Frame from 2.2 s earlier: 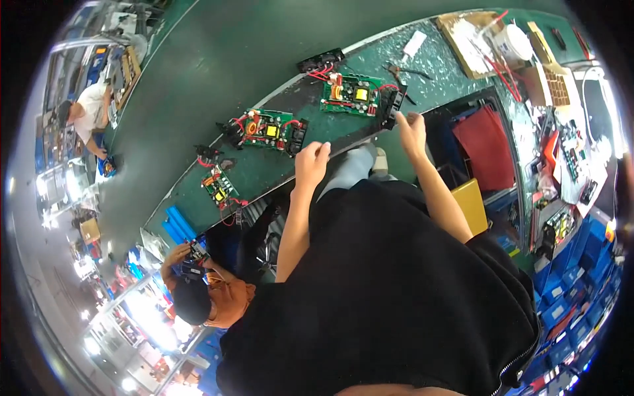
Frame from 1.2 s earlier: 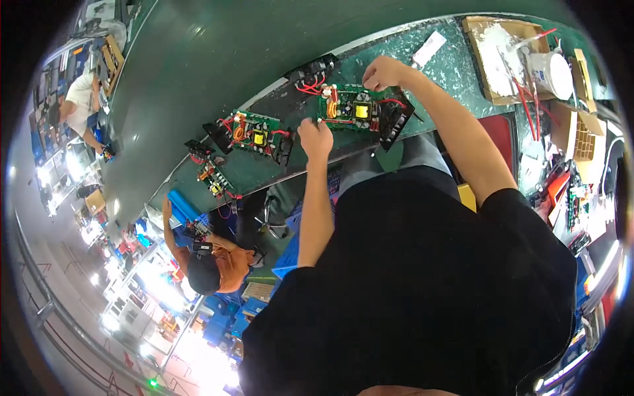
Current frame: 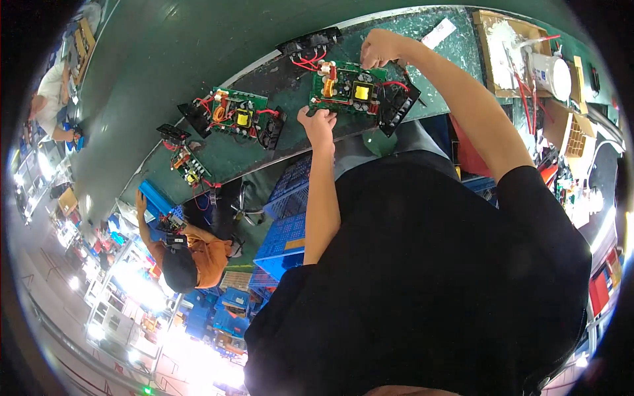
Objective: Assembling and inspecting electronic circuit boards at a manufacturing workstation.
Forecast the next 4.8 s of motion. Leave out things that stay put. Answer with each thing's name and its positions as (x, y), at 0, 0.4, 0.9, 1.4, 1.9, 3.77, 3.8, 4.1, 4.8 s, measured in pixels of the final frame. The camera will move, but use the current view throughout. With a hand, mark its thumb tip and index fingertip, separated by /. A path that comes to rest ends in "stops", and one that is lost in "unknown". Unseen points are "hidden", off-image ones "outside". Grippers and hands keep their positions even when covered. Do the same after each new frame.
red brush with white paste on its tip: (522, 101) (522, 101) (522, 101) (522, 101) (522, 101) (425, 33) (418, 33) (396, 33) (394, 33)
left hand: (328, 109)/(308, 106) (327, 108)/(309, 105) (326, 109)/(309, 105) (327, 107)/(312, 105) (327, 108)/(312, 106) (380, 123)/(369, 110) (380, 120)/(368, 108) (365, 112)/(368, 91) (368, 113)/(369, 94)
right hand: (366, 65)/(367, 62) (359, 63)/(358, 60) (358, 63)/(358, 60) (355, 63)/(354, 61) (379, 42)/(381, 43) (446, 30)/(441, 29) (441, 30)/(436, 28) (420, 29)/(417, 28) (426, 27)/(421, 25)

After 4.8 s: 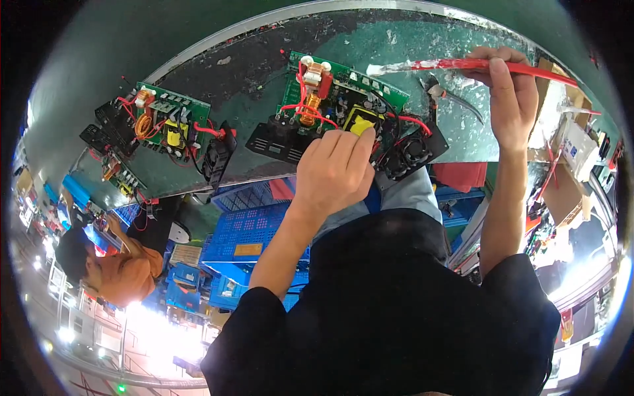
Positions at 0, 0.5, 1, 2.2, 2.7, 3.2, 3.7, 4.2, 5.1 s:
green circuit board with wired black end panels: (343, 105) (343, 105) (341, 105) (342, 105) (344, 107) (319, 96) (325, 100) (334, 95) (339, 110)
red brush with white paste on its tip: (468, 64) (467, 67) (469, 74) (478, 83) (514, 94) (531, 141) (535, 158) stops
left hand: (364, 152)/(373, 126) (370, 149)/(378, 122) (369, 149)/(376, 122) (364, 150)/(371, 122) (356, 168)/(332, 136) (266, 138)/(260, 116) (231, 28)/(213, 24) (374, 159)/(360, 147) (378, 151)/(371, 144)
right hand: (499, 62)/(489, 52) (492, 63)/(484, 53) (497, 71)/(488, 60) (500, 80)/(492, 71) (547, 112)/(541, 99) (527, 153)/(524, 144) (396, 162)/(401, 152) (411, 159)/(409, 147) (451, 128)/(445, 114)

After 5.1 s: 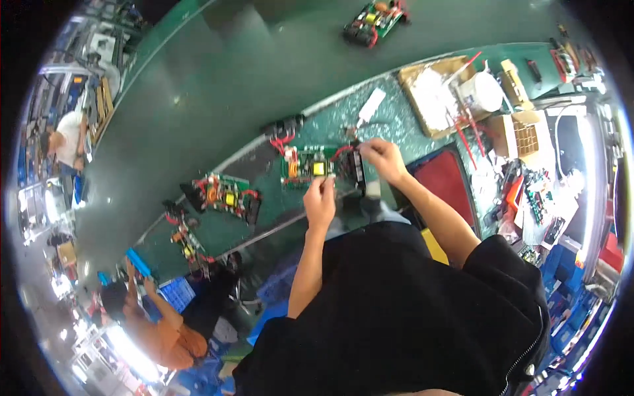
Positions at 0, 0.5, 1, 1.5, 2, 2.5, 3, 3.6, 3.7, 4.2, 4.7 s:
green circuit board with wired black end panels: (377, 19) (361, 22) (325, 84) (319, 114) stops
left hand: (332, 178)/(332, 181) (311, 190)/(312, 195) (320, 182)/(320, 186) (319, 183)/(317, 184) (318, 194)/(319, 198) (327, 190)/(328, 191) (358, 187)/(348, 188) (373, 181)/(362, 180) (370, 182)/(358, 183) (366, 173)/(353, 180) (368, 174)/(354, 180)
right hand: (366, 150)/(364, 147) (365, 36)/(362, 38) (355, 106)/(357, 105) (351, 176)/(349, 159) (359, 175)/(375, 153) (363, 175)/(370, 152) (356, 162)/(353, 158) (355, 163)/(353, 160) (353, 163)/(352, 159) (352, 156)/(353, 152) (363, 133)/(360, 139)

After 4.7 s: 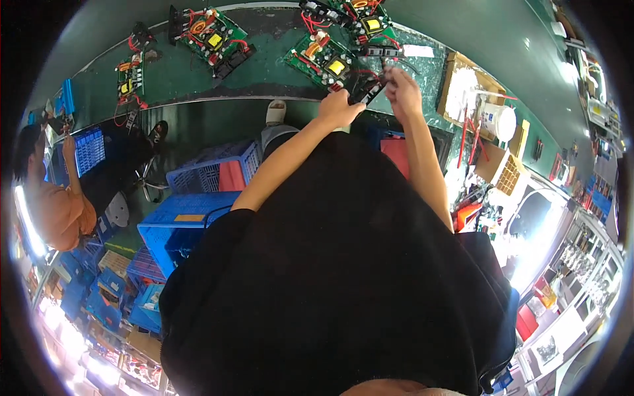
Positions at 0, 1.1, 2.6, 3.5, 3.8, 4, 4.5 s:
green circuit board with wired black end panels: (323, 59) (323, 60) (327, 71) (331, 72) (333, 72) (332, 74) (336, 77)
left hand: (367, 105)/(346, 102) (347, 82)/(352, 77) (350, 93)/(351, 94) (341, 75)/(328, 75) (335, 78)/(323, 76) (341, 106)/(333, 100) (343, 110)/(338, 106)
right hand: (397, 67)/(389, 69) (365, 86)/(364, 81) (360, 97)/(360, 92) (353, 84)/(354, 79) stops

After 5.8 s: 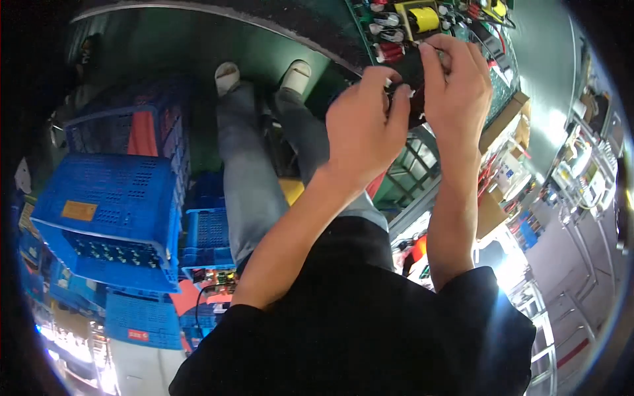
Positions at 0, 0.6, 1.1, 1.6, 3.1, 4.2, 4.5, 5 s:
green circuit board with wired black end panels: (406, 20) (419, 22) (415, 22) (413, 22) (414, 10) outside (396, 7) (402, 19)
left hand: (406, 94)/(393, 83) (408, 91)/(399, 80) (391, 56)/(366, 19) (392, 54)/(365, 14) (451, 135)/(450, 112) (413, 81)/(402, 86) (378, 7)/outside (382, 7)/outside
right hand: (432, 47)/(436, 42) (439, 47)/(445, 40) (435, 54)/(432, 42) (434, 47)/(436, 39) (440, 137)/(454, 118) (424, 111)/(435, 105) (416, 64)/(421, 53) (426, 57)/(429, 50)

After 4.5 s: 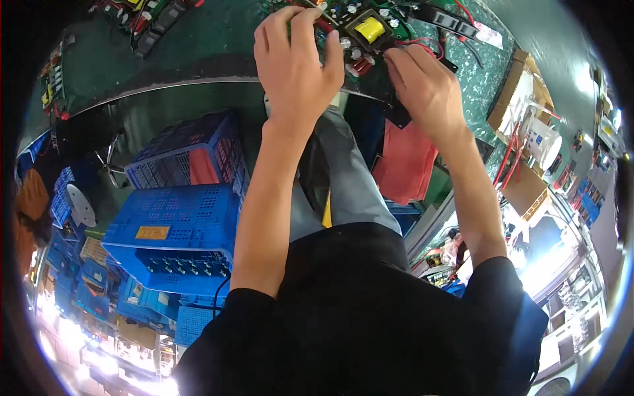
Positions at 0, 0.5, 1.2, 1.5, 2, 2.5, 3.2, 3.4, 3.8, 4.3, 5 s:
green circuit board with wired black end panels: (352, 24) (361, 32) (366, 31) (366, 26) (368, 30) (370, 32) (365, 28) (363, 29) (366, 29) (362, 26) (340, 10)
left hand: (336, 32)/(328, 11) (336, 32)/(320, 16) (338, 35)/(324, 15) (362, 74)/(358, 51) (381, 82)/(372, 67) (360, 69)/(347, 56) (362, 72)/(349, 58) (363, 73)/(348, 59) (365, 73)/(350, 59) (363, 74)/(349, 58) (284, 24)/(281, 5)
right hand: (394, 63)/(393, 53) (401, 54)/(400, 47) (407, 55)/(403, 46) (420, 67)/(418, 61) (417, 69)/(415, 61) (406, 56)/(399, 46) (402, 53)/(407, 45) (401, 53)/(405, 44) (405, 50)/(415, 41) (400, 51)/(410, 38) (417, 81)/(434, 65)

